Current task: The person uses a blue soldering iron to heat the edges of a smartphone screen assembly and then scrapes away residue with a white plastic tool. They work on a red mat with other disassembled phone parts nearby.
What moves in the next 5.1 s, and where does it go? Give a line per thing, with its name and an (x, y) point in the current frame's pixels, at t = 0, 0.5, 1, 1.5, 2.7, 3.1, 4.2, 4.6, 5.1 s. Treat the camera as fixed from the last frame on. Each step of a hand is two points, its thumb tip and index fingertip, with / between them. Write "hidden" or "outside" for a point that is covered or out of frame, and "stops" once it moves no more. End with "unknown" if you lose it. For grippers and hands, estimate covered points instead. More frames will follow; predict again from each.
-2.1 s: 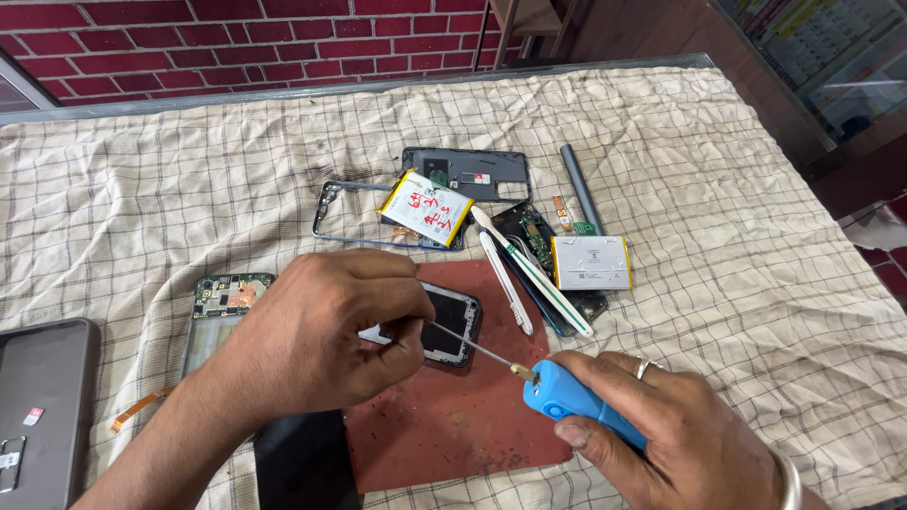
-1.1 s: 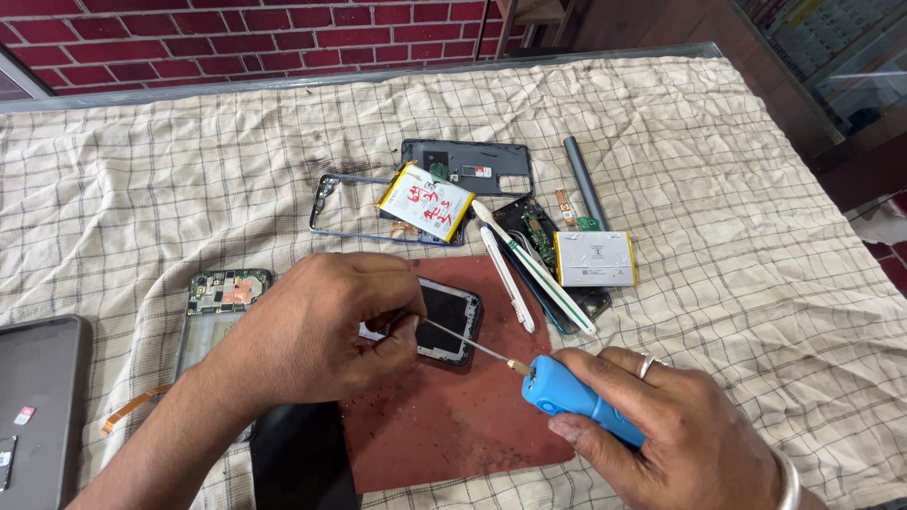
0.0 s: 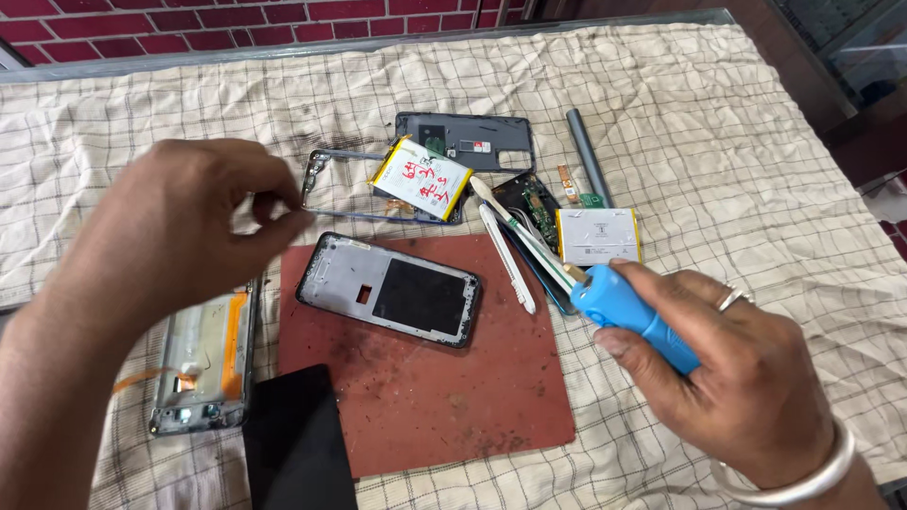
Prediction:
blue soldering iron tool: (629, 313) (623, 309) (610, 322) (608, 319) (580, 306) (568, 296) (531, 276) (548, 286) (537, 280)
left hand: (292, 223)/(284, 216) (268, 228)/(265, 210) (346, 338)/(356, 240) (347, 334)/(372, 245) (347, 332)/(370, 242) (351, 333)/(353, 218) stops
right hand: (605, 336)/(624, 265) (597, 326)/(618, 276) (600, 351)/(602, 296) (599, 345)/(602, 291) (565, 330)/(568, 275) (558, 319)/(555, 271) (517, 295)/(524, 246) (535, 307)/(528, 261) (525, 302)/(525, 256)

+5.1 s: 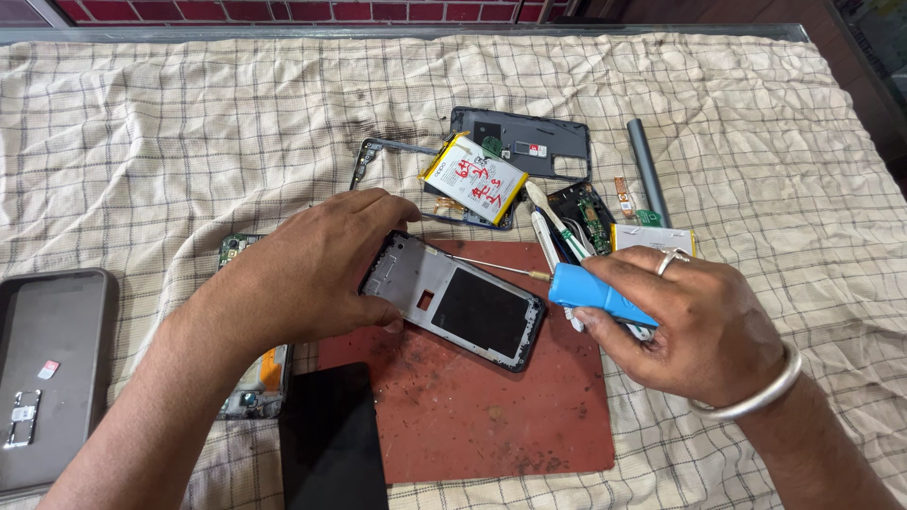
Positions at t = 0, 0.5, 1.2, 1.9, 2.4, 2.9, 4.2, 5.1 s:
blue soldering iron tool: (599, 293) (591, 289) (583, 285) (574, 280) (564, 274) (555, 266) (547, 262) (666, 346)
silver phone screen frame with black patch: (452, 300) (451, 300) (451, 302) (453, 302) (452, 303) (451, 302) (450, 303) (492, 318)
left hand: (395, 330)/(407, 216) (394, 328)/(408, 212) (385, 321)/(400, 184) (372, 305)/(397, 180) (371, 309)/(398, 178) (368, 310)/(398, 178) (370, 310)/(397, 177) (483, 288)/(464, 288)
right hand: (585, 315)/(588, 267) (574, 311)/(581, 264) (568, 305)/(567, 262) (555, 298)/(557, 257) (549, 295)/(554, 249) (537, 287)/(542, 245) (531, 284)/(535, 242) (646, 370)/(657, 304)

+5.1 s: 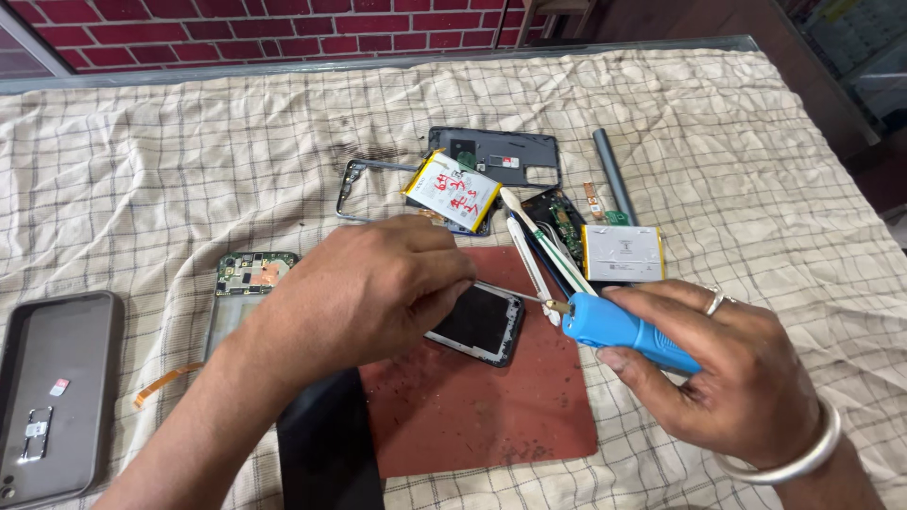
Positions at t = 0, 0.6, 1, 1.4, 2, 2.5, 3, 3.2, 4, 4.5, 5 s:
blue soldering iron tool: (628, 331) (704, 340) (688, 335) (709, 286) (670, 253) (693, 263) (692, 279) stops
silver phone screen frame with black patch: (456, 312) (456, 312) (456, 312) (456, 312) (456, 312) (456, 312) (445, 306) (439, 308) (440, 305) (434, 299) (437, 294)
white plastic brush tool: (534, 271) (534, 271) (534, 271) (534, 271) (534, 271) (561, 242) (568, 268) (556, 301) (541, 313) (502, 320) (521, 306)
left hand: (455, 286)/(438, 287) (322, 195)/(333, 203) (443, 229)/(435, 236) (365, 213)/(368, 194) (519, 258)/(543, 246) (566, 250)/(564, 240) (452, 356)/(477, 255) (421, 360)/(446, 262) (434, 373)/(418, 277) stops
right hand: (611, 356)/(617, 293) (689, 357)/(699, 304) (667, 347)/(679, 291) (692, 288)/(713, 256) (651, 259)/(679, 227) (668, 232)/(693, 193) (575, 306)/(565, 238) (572, 331)/(549, 288) (514, 306)/(513, 282) (477, 312)/(479, 296) (494, 296)/(500, 291)

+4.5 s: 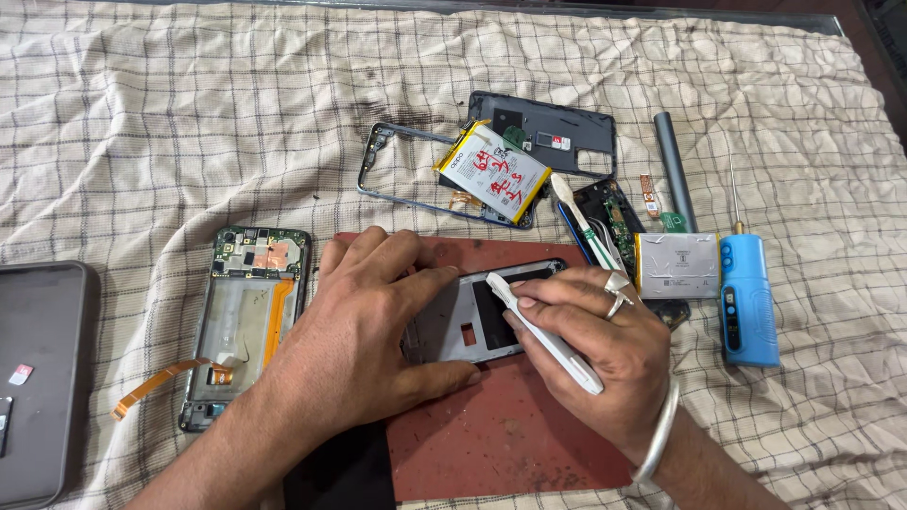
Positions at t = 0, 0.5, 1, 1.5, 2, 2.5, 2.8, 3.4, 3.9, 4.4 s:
white plastic brush tool: (546, 334) (568, 320) (573, 321) (572, 319) (583, 322) (570, 334) (547, 337) (544, 336) (563, 332) (574, 329)
right hand: (515, 321)/(521, 305) (536, 305)/(545, 301) (543, 306)/(552, 302) (545, 304)/(552, 303) (550, 295)/(558, 300) (543, 313)/(554, 315) (525, 326)/(526, 310) (522, 329)/(525, 311) (536, 321)/(540, 306) (548, 312)/(553, 306)

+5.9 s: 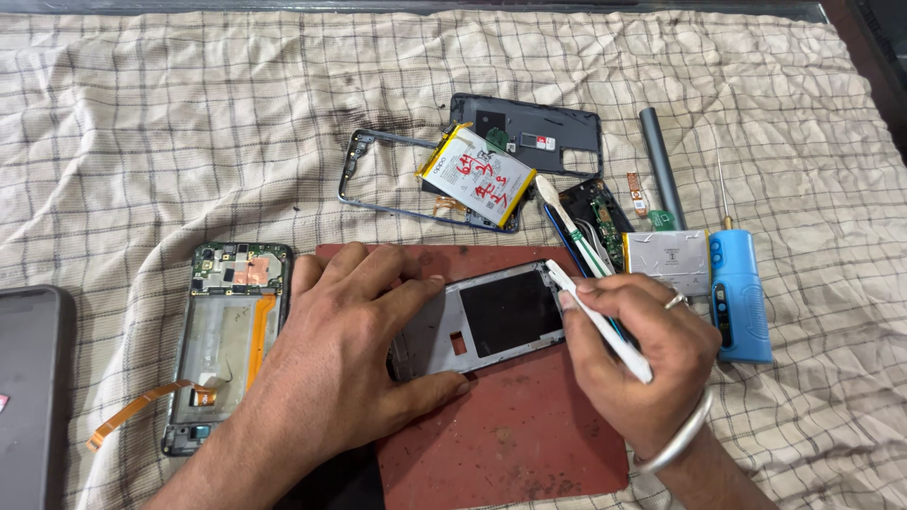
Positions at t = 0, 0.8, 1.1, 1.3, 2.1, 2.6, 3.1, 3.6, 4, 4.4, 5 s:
white plastic brush tool: (599, 322) (589, 328) (603, 317) (604, 312) (603, 309) (598, 324) (609, 310) (621, 308) (601, 319) stops
right hand: (571, 302)/(585, 297) (560, 311)/(572, 307) (567, 301)/(578, 293) (571, 300)/(582, 291) (569, 297)/(584, 295) (561, 304)/(574, 304) (576, 293)/(594, 296) (587, 290)/(600, 285) (571, 306)/(576, 288) (577, 306)/(583, 293) (572, 303)/(580, 296)

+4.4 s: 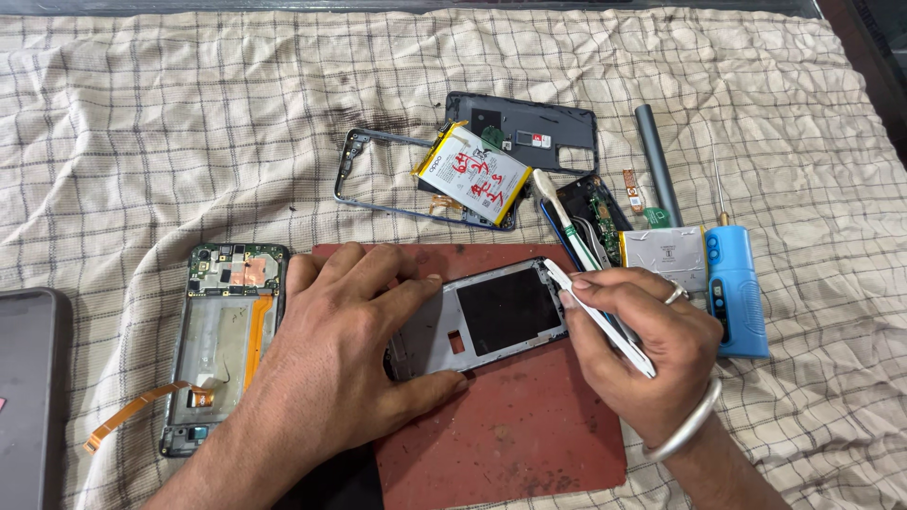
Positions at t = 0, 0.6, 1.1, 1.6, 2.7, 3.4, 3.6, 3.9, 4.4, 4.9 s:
silver phone screen frame with black patch: (472, 320) (473, 323) (473, 321) (473, 321) (514, 382) stops
white plastic brush tool: (599, 319) (602, 317) (592, 321) (604, 309) (596, 323) (529, 335) (525, 333) (524, 332) (534, 321) (538, 307)
left hand: (454, 397)/(433, 290) (453, 398)/(433, 291) (456, 397)/(433, 290) (454, 396)/(434, 291) (481, 386)/(469, 314) (473, 410)/(460, 318) stops
right hand: (574, 304)/(579, 291) (568, 301)/(577, 294) (563, 310)/(569, 297) (573, 296)/(588, 291) (557, 310)/(556, 283) (496, 328)/(496, 315) (493, 327)/(493, 315) (490, 325)/(494, 316) (497, 317)/(500, 305) (502, 312)/(501, 301)

